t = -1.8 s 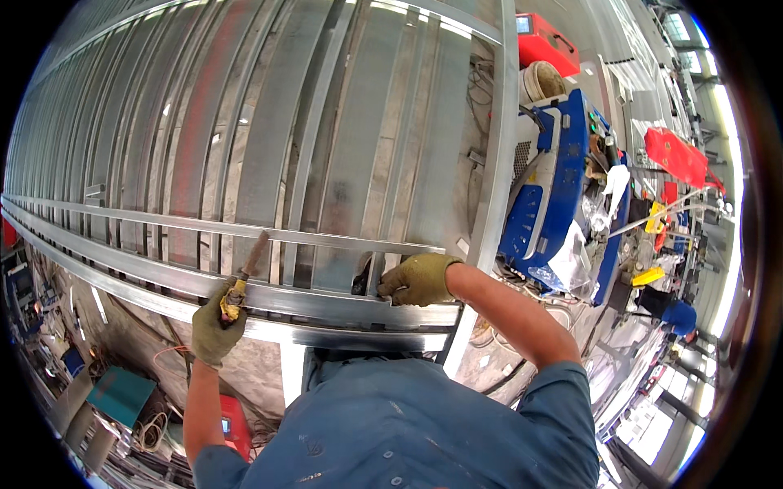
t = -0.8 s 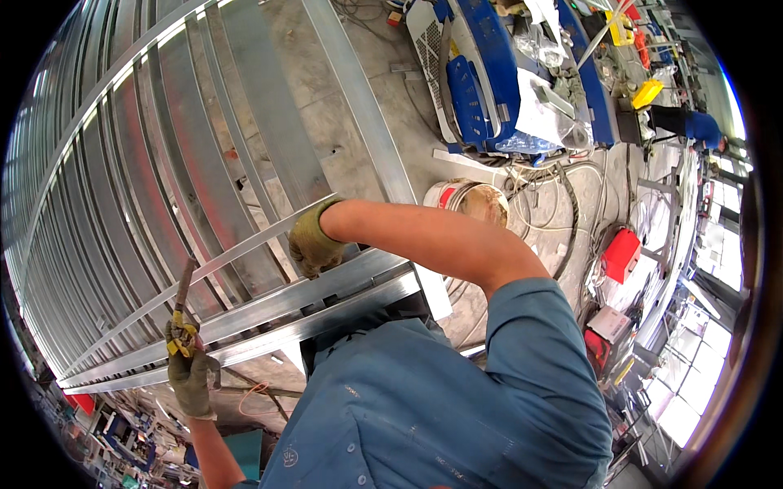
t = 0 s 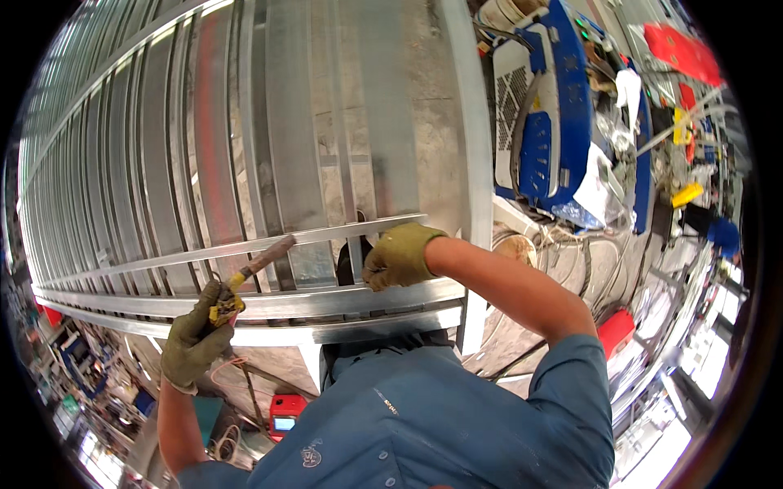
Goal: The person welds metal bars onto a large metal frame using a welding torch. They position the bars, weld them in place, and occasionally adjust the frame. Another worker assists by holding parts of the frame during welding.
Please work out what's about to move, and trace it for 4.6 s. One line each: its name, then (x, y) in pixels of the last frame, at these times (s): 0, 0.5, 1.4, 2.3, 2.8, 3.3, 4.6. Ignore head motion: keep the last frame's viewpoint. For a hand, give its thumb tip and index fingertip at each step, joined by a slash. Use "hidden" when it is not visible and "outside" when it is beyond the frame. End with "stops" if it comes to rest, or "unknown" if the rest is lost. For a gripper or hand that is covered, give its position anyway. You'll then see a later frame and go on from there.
yellow and red welding torch: (235, 286) (266, 282) (139, 162) (182, 212) (166, 329) (167, 345) (187, 260)
short metal bar piece: (369, 284) (375, 263) (389, 211) (296, 166) stops
left hand: (226, 331)/(217, 281) (260, 317)/(230, 278) (174, 174)/(149, 167) (219, 219)/(187, 199) (201, 325)/(174, 293) (187, 348)/(171, 318) (209, 258)/(205, 251)
right hand: (380, 286)/(379, 283) (387, 300)/(378, 280) (400, 248)/(390, 220) (315, 200)/(297, 163) (381, 241)/(382, 200) (399, 265)/(407, 227) (369, 289)/(371, 242)

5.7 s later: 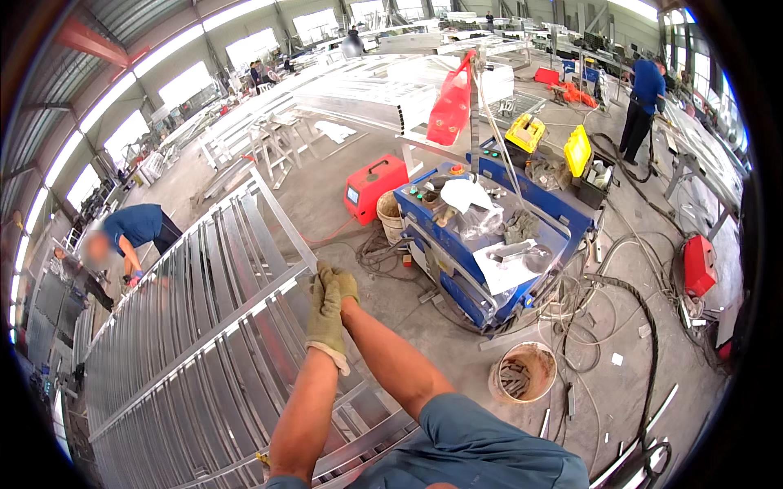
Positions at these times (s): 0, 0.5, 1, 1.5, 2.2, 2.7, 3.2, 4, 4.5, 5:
short metal bar piece: (295, 393) (295, 393) (295, 393) (295, 393) (295, 393) (295, 393) (295, 393) (295, 393) (300, 397) (354, 424)
pair of olive work gloves: hidden (340, 254) (283, 378) (302, 337) (370, 299) (459, 293) (506, 224) (493, 232) stops
left hand: (331, 284)/(324, 270) (347, 359)/(332, 330) (251, 337)/(266, 338) (289, 301)/(296, 306) (350, 264)/(344, 276) (432, 288)/(427, 285) (383, 384)/(375, 373) (325, 474)/(317, 469) stops
right hand: (318, 266)/(318, 280) (339, 217)/(337, 232) (260, 365)/(252, 339) (307, 334)/(312, 314) (361, 349)/(364, 337) (452, 304)/(451, 300) (502, 237)/(522, 220) (321, 400)/(300, 393) (318, 395)/(306, 394) (371, 418)/(364, 419)

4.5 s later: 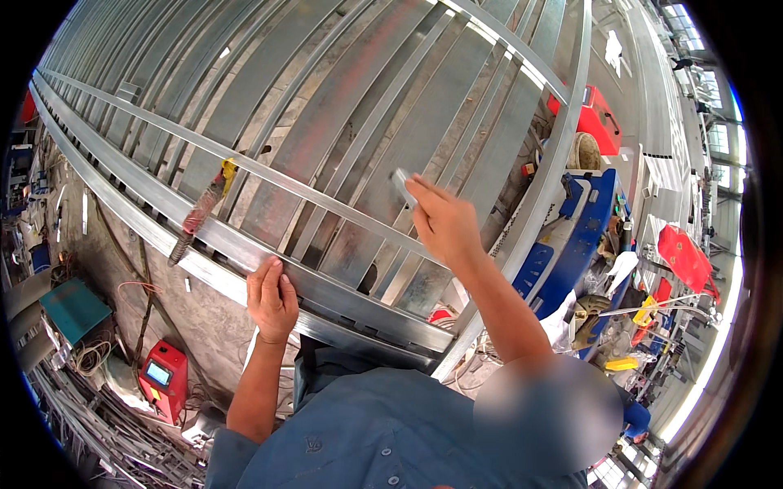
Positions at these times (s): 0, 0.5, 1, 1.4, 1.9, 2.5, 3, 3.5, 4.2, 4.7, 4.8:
short metal bar piece: (404, 187) (403, 299) (404, 300) (388, 301) (393, 303) (391, 303) (386, 308) (383, 306) (391, 309) stops
left hand: (280, 275)/(278, 260) (280, 274)/(277, 259) (280, 271)/(276, 256) (277, 269)/(274, 254) (270, 270)/(269, 252) (283, 276)/(280, 259) (385, 313)/(371, 300) (379, 309)/(370, 306) (392, 316)/(380, 307) stops
right hand: (418, 210)/(409, 186) (417, 307)/(408, 293) (402, 305)/(395, 296) (395, 306)/(386, 292) (398, 305)/(385, 294) (392, 304)/(381, 296) (390, 307)/(377, 298) (397, 300)/(379, 296) (401, 300)/(387, 298) (402, 304)/(395, 300) (402, 304)/(398, 301)

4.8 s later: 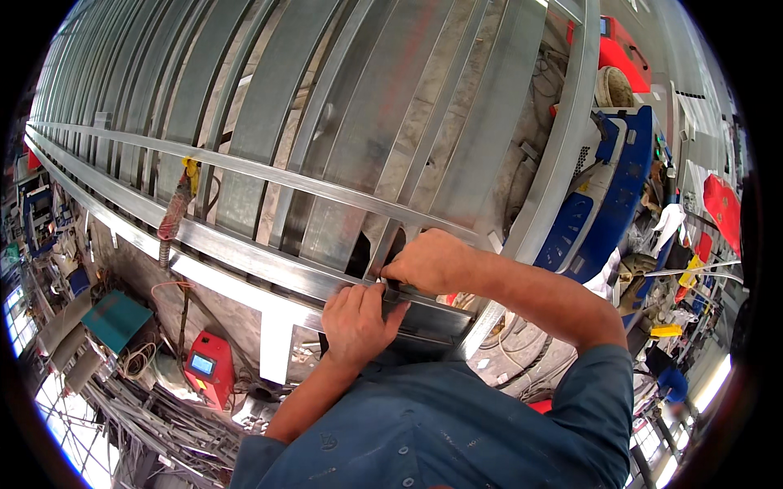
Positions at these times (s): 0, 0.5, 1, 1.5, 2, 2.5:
left hand: (398, 301)/(382, 288) (390, 295)/(377, 297) (387, 294)/(374, 299) (389, 298)/(377, 297) (395, 306)/(380, 292) (178, 233)/(151, 201)

